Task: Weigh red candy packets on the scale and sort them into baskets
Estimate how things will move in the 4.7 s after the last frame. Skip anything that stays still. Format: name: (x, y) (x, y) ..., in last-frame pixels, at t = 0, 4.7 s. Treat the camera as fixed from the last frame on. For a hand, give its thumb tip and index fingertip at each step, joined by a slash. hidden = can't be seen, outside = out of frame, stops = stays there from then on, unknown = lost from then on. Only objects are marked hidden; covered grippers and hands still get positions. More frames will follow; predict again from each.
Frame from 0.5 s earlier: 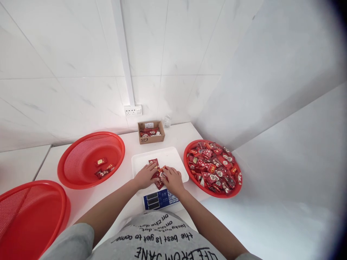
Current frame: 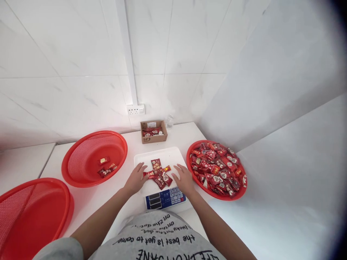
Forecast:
right hand: (174, 173)/(174, 166) (197, 174)/(196, 172)

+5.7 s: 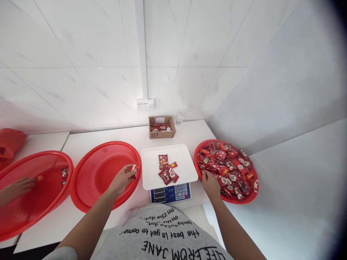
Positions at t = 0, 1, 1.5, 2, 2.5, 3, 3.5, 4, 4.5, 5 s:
red candy packet with white lettering: (134, 169) (126, 168) (127, 175) (127, 182) stops
large dark red candy packet: (163, 160) (163, 160) (163, 158) (133, 160) (127, 168) (120, 177) (120, 177) (120, 177) (120, 177) hidden
dark red candy packet: (165, 177) (165, 177) (165, 177) (165, 177) (165, 177) (166, 178) (158, 174) (157, 181) (148, 177) (122, 173)
dark red candy packet with white logo: (173, 175) (173, 175) (173, 175) (173, 175) (172, 174) (176, 175) (170, 175) (164, 180) (154, 177) (125, 170)
left hand: (137, 169)/(137, 166) (129, 167)/(128, 165) (160, 167)/(169, 163) (133, 161)/(134, 163) (130, 171)/(129, 167) (165, 180)/(167, 176) (157, 169)/(161, 172) (160, 174)/(162, 176) (153, 171)/(153, 171) (127, 171)/(124, 167)
right hand: (204, 173)/(202, 171) (204, 173)/(203, 172) (204, 172)/(202, 171) (205, 172)/(203, 170) (174, 176)/(175, 170) (175, 176)/(174, 172) (170, 174)/(169, 174) (162, 181)/(162, 181) (166, 178)/(164, 174) (176, 169)/(171, 167)

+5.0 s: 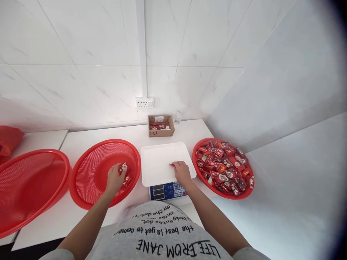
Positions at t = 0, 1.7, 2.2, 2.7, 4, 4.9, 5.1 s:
small orange-red candy packet: (173, 165) (111, 190) stops
left hand: (126, 168)/(124, 164) (141, 168)/(138, 161) (160, 168)/(155, 162) (164, 172)/(158, 167) (160, 175)/(159, 171) (176, 170)/(175, 172) (169, 167)/(168, 170)

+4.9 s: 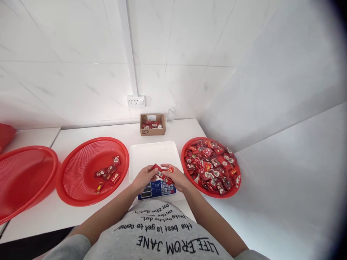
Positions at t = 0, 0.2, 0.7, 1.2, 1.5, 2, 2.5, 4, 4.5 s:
red candy packet with white label: (157, 170) (153, 168) (146, 167) (145, 167) (144, 162) stops
small orange-red candy packet: (170, 170) (168, 167) (163, 161) (156, 157) stops
small red candy packet: hidden (170, 176) (169, 174) (162, 166) stops
red candy packet with white logo: hidden hidden hidden hidden hidden hidden hidden (188, 158) (169, 164)
left hand: (159, 168)/(160, 170) (153, 165)/(154, 168) (147, 166)/(147, 166) (146, 165)/(144, 158) (157, 175)/(157, 165) (164, 172)/(166, 161) (156, 175)/(158, 164) (144, 178)/(144, 168) (146, 179)/(146, 169)
right hand: (162, 171)/(162, 166) (166, 166)/(167, 163) (166, 166)/(168, 158) (169, 166)/(169, 159) (173, 168)/(172, 162) (185, 171)/(185, 167) (191, 169)/(191, 162) (186, 156)/(185, 156) (168, 161)/(167, 160)

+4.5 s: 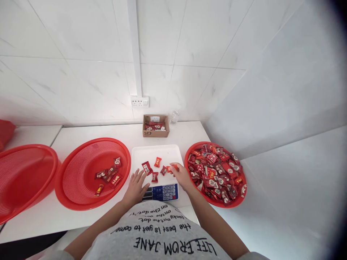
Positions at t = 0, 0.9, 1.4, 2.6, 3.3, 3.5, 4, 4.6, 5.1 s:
red candy packet with white label: (147, 168) (147, 168) (147, 168) (147, 168) (147, 168) (146, 162) (149, 159) (144, 156) (155, 157)
small orange-red candy packet: (158, 162) (158, 162) (158, 162) (158, 162) (158, 162) (159, 162) (154, 159) (158, 162) (161, 168)
red candy packet with white logo: (172, 169) (158, 171) (149, 172) (155, 173) (158, 174) hidden hidden hidden hidden
left hand: (147, 184)/(147, 174) (157, 170)/(159, 166) (149, 170)/(147, 167) (164, 189)/(165, 186) (161, 176)/(160, 163) (165, 177)/(163, 163) (165, 178)/(169, 167) (160, 170)/(158, 157) (159, 170)/(161, 160)
right hand: (171, 166)/(170, 164) (185, 172)/(182, 166) (209, 181)/(208, 173) (161, 182)/(155, 179) (200, 173)/(202, 166) (193, 175)/(196, 169) (192, 175)/(192, 171) stops

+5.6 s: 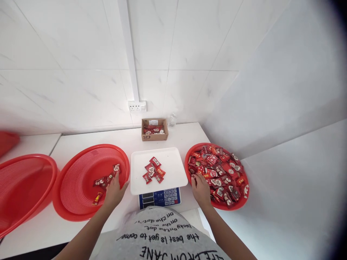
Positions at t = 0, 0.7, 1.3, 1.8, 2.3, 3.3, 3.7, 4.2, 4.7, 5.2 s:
red plastic mesh basket: (21, 191) (21, 191) (21, 191) (21, 191) (31, 167) (89, 158) (97, 164) (96, 171) (94, 183) (92, 186)
red plastic mesh basket: (92, 181) (95, 160) (95, 169) (4, 214) stops
left hand: (126, 180)/(119, 172) (109, 178)/(113, 173) (94, 190)/(94, 192) (54, 194)/(40, 192) (59, 188)/(65, 182) (110, 173)/(114, 166) (121, 177)/(124, 169) (95, 203)/(106, 190) (114, 201)/(116, 197) (121, 190)/(121, 191)

